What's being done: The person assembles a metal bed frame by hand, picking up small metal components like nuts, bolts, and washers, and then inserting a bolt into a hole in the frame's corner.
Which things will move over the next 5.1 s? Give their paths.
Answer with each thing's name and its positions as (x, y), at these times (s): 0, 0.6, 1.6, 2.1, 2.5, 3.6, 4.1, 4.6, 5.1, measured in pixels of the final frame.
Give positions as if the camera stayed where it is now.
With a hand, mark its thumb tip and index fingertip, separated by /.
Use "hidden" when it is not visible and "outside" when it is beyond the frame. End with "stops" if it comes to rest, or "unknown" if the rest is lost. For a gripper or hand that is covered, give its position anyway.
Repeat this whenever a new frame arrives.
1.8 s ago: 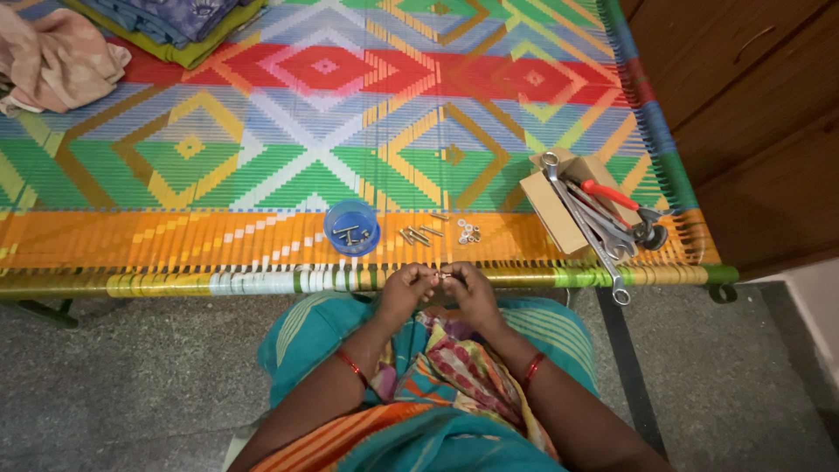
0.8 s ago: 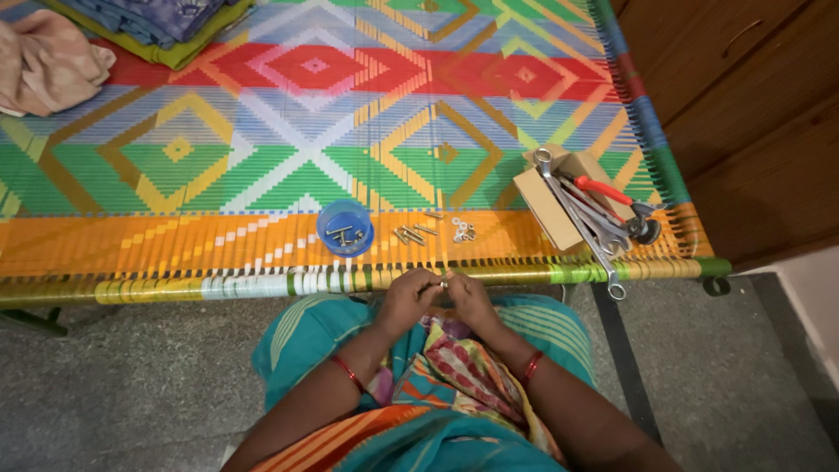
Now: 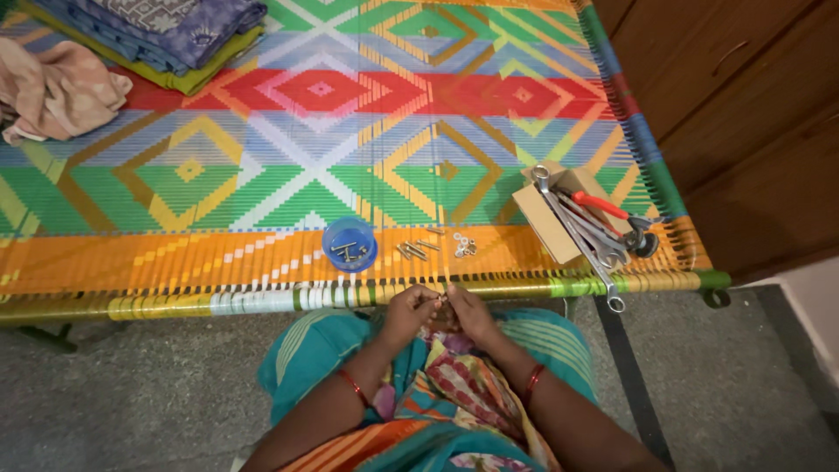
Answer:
long metal bolt: (427, 245) (427, 245) (427, 245) (427, 245) (428, 254) (425, 268) (453, 294) hidden hidden
pink and yellow floral cloth: (472, 384) (472, 384) (472, 384) (472, 384) (472, 384) (460, 390) (497, 347) (485, 371) (484, 365)
left hand: (436, 303)/(436, 300) (431, 295)/(431, 295) (368, 246)/(362, 240) (414, 249)/(416, 237) (416, 272)/(413, 253) (410, 267)/(413, 268) (440, 289)/(441, 284) (458, 305)/(454, 301) (457, 317)/(454, 301)
right hand: (451, 288)/(445, 308) (444, 294)/(441, 294) (448, 294)/(441, 295) (454, 289)/(450, 290) (460, 285)/(456, 285) (431, 389)/(429, 370) (504, 300)/(504, 291) (467, 315)/(470, 298) (466, 305)/(461, 301)

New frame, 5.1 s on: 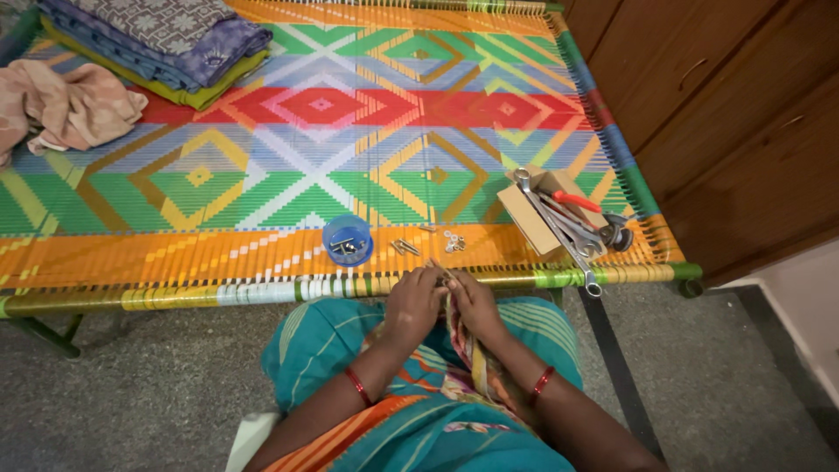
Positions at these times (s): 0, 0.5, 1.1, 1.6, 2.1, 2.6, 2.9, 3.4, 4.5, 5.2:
pink and yellow floral cloth: (469, 338) (468, 332) (470, 343) (474, 358) (471, 358) (472, 352) (468, 360) (470, 365) (468, 363) (475, 363)
left hand: (442, 288)/(439, 274) (425, 279)/(428, 270) (418, 268)/(417, 269) (421, 274)/(421, 272) (433, 296)/(432, 276) (413, 272)/(411, 270) (418, 273)/(413, 279) (426, 275)/(424, 277) (422, 279)/(420, 292) (423, 281)/(431, 274)
right hand: (452, 282)/(447, 280) (466, 287)/(453, 276) (420, 283)/(418, 254) (433, 283)/(437, 277) (441, 276)/(438, 285) (454, 264)/(451, 252) (427, 292)/(423, 273) (430, 286)/(435, 296) (426, 298)/(428, 292) (436, 288)/(433, 298)

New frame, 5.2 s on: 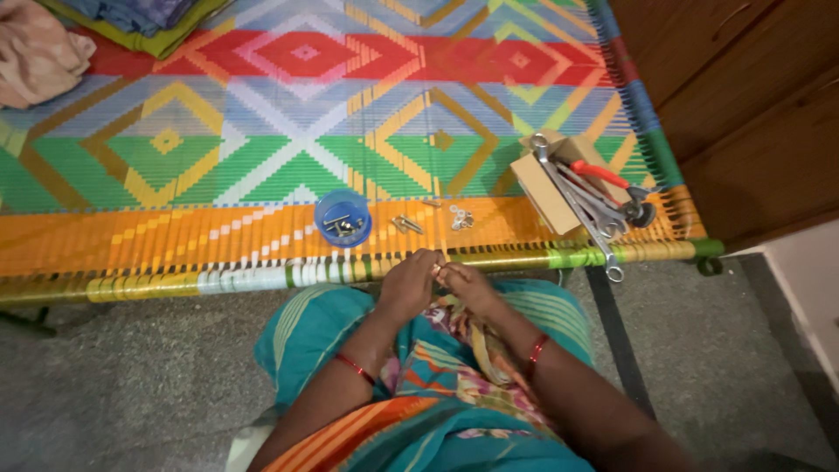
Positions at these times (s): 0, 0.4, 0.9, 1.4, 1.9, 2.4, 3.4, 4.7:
long metal bolt: hidden hidden (431, 274) (435, 263) (436, 261) (435, 262) (433, 263) (434, 257)
left hand: (431, 270)/(439, 262) (431, 266)/(432, 259) (429, 256)/(425, 265) (431, 263)/(435, 253) (430, 258)/(434, 251) (423, 250)/(415, 257) (429, 257)/(423, 254) (431, 255)/(428, 245)
right hand: (442, 272)/(438, 281) (433, 276)/(439, 279) (432, 282)/(436, 276) (438, 271)/(437, 263) (435, 266)/(434, 259) (433, 272)/(436, 267) (433, 266)/(437, 263) (434, 264)/(434, 261)

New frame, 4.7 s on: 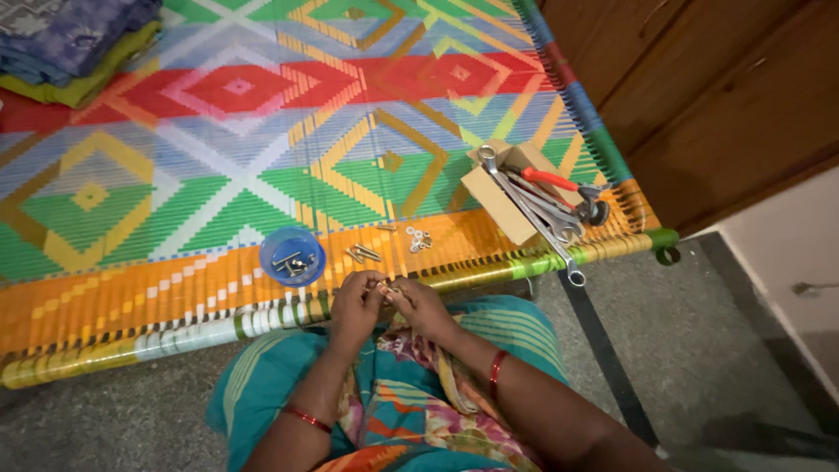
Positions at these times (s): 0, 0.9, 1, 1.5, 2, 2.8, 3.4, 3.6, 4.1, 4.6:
long metal bolt: (387, 288) (380, 299) (379, 296) (381, 292) (370, 287) (390, 294) (389, 289) (385, 285) (364, 274) (350, 267)
pink and yellow floral cloth: (443, 375) (414, 388) (415, 384) (426, 373) (420, 379) (424, 379) (425, 380) (429, 380) (428, 373) (431, 381)
left hand: (383, 287)/(379, 277) (376, 283)/(370, 295) (373, 279)/(370, 296) (370, 284)/(367, 282) (352, 276)/(355, 288) (378, 280)/(377, 300) (382, 281)/(373, 294) (383, 285)/(380, 276) (351, 272)/(358, 278) (342, 271)/(348, 275)
right hand: (388, 295)/(388, 292) (385, 308)/(388, 300) (385, 307)/(387, 297) (386, 303)/(387, 288) (388, 296)/(393, 269) (393, 299)/(390, 293) (388, 295)/(391, 287) (394, 286)/(399, 285) (409, 270)/(412, 289) (382, 328)/(380, 317)

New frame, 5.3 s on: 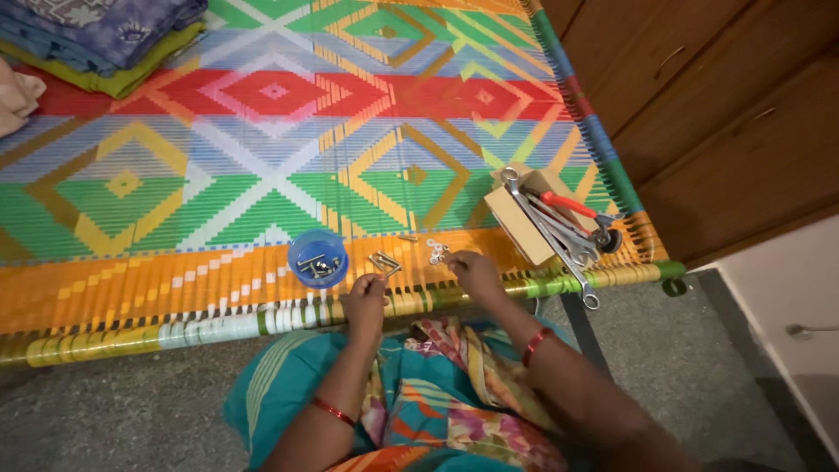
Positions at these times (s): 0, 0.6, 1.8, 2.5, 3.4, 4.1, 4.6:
long metal bolt: (388, 273) (396, 278) (395, 285) (396, 289) (409, 276) (401, 273) (392, 270)
small silver washer: hidden hidden (406, 287) (400, 285) (404, 278) (395, 280) (389, 277)
left hand: (381, 277)/(384, 279) (387, 280)/(391, 282) (384, 277)/(392, 274) (388, 279)/(394, 289) (399, 282)/(406, 276) (390, 279)/(397, 275) (380, 275)/(397, 276)
right hand: (450, 265)/(448, 260) (438, 277)/(437, 263) (410, 286)/(407, 280) (409, 286)/(405, 279) (415, 277)/(414, 273) (442, 255)/(440, 249) (447, 268)/(437, 258)

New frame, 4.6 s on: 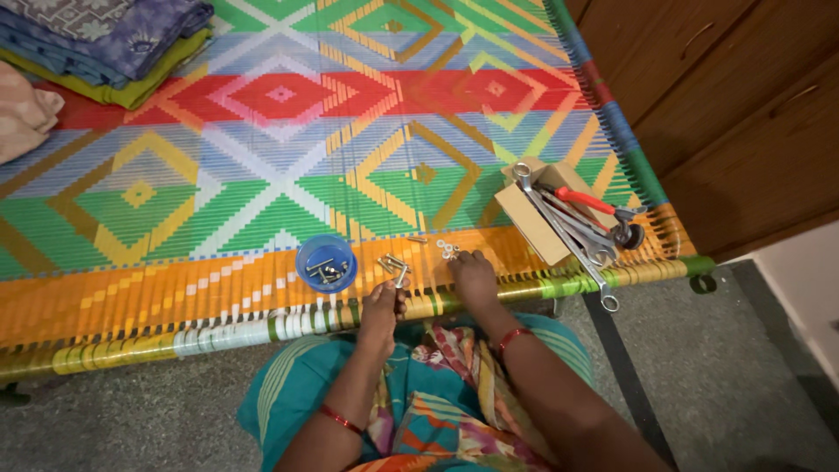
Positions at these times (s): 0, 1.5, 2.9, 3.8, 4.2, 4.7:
small metal nut: hidden (419, 273) (463, 252) (470, 256) hidden hidden
right hand: (458, 273)/(448, 263) (423, 279)/(420, 262) (468, 255)/(462, 247) (477, 262)/(470, 255) (455, 269)/(441, 259) (450, 271)/(445, 266)

